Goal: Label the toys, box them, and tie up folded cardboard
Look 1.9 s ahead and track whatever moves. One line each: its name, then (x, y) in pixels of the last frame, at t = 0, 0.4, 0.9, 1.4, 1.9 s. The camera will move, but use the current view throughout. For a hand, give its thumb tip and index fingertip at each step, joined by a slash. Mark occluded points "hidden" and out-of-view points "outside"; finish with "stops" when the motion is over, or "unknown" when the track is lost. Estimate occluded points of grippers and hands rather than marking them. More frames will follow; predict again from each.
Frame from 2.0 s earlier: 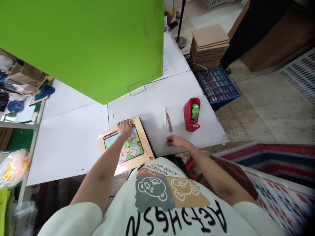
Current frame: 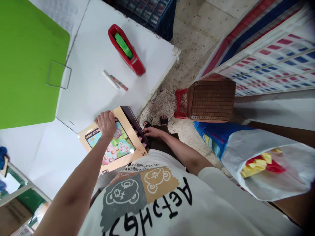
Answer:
right hand: (143, 137)/(143, 136) (142, 138)/(141, 133) (147, 128)/(142, 138) (142, 140)/(142, 135) (136, 145)/(141, 143)

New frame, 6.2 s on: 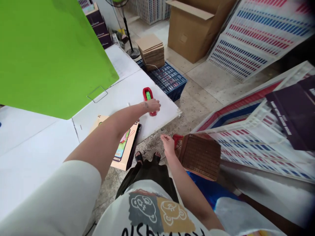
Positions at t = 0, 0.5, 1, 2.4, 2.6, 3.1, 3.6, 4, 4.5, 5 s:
tan toy box with pink rabbit picture: (120, 142) (120, 142) hidden (114, 142) (113, 142) (111, 142) (112, 141) (112, 143) stops
right hand: (162, 136)/(161, 136) (166, 132)/(165, 133) (163, 143)/(162, 144) (156, 138)/(157, 140) (156, 139)/(156, 140) (155, 139)/(156, 141) (151, 141)/(154, 143) (150, 146)/(152, 148) (143, 160)/(143, 161) (140, 155)/(139, 155)

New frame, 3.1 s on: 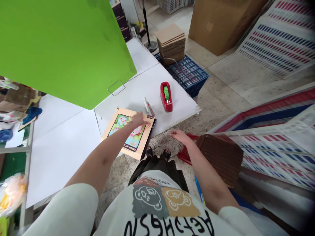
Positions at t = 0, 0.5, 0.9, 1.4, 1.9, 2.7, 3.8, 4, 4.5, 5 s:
tan toy box with pink rabbit picture: (129, 132) (129, 132) (129, 134) (127, 134) (127, 135) (126, 138) (124, 144) (125, 144) (123, 145) (118, 147)
left hand: (149, 122)/(141, 116) (158, 152)/(159, 144) (146, 158)/(151, 153) (130, 167)/(136, 165) (142, 159)/(141, 155) (137, 162)/(136, 158) (132, 164)/(130, 163) (135, 166)/(133, 163) (136, 166)/(133, 162) (131, 170)/(129, 165)
right hand: (170, 135)/(171, 137) (165, 136)/(168, 139) (164, 141)/(165, 143) (156, 154)/(155, 155) (153, 149)/(152, 149) (145, 148)/(145, 147) (142, 154)/(140, 151) (144, 153)/(145, 150) (157, 145)/(148, 148) (150, 147)/(144, 151)

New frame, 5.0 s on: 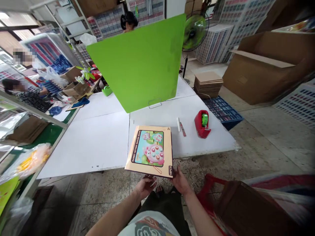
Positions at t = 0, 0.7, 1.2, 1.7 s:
tan toy box with pink rabbit picture: (151, 150) (145, 153) (132, 162) (139, 162)
left hand: (152, 181)/(150, 175) (144, 175)/(143, 171) (123, 177)/(125, 170) (130, 176)/(133, 171)
right hand: (177, 165)/(169, 167) (180, 178)/(176, 180) (183, 170)/(181, 172) (170, 158)/(161, 159)

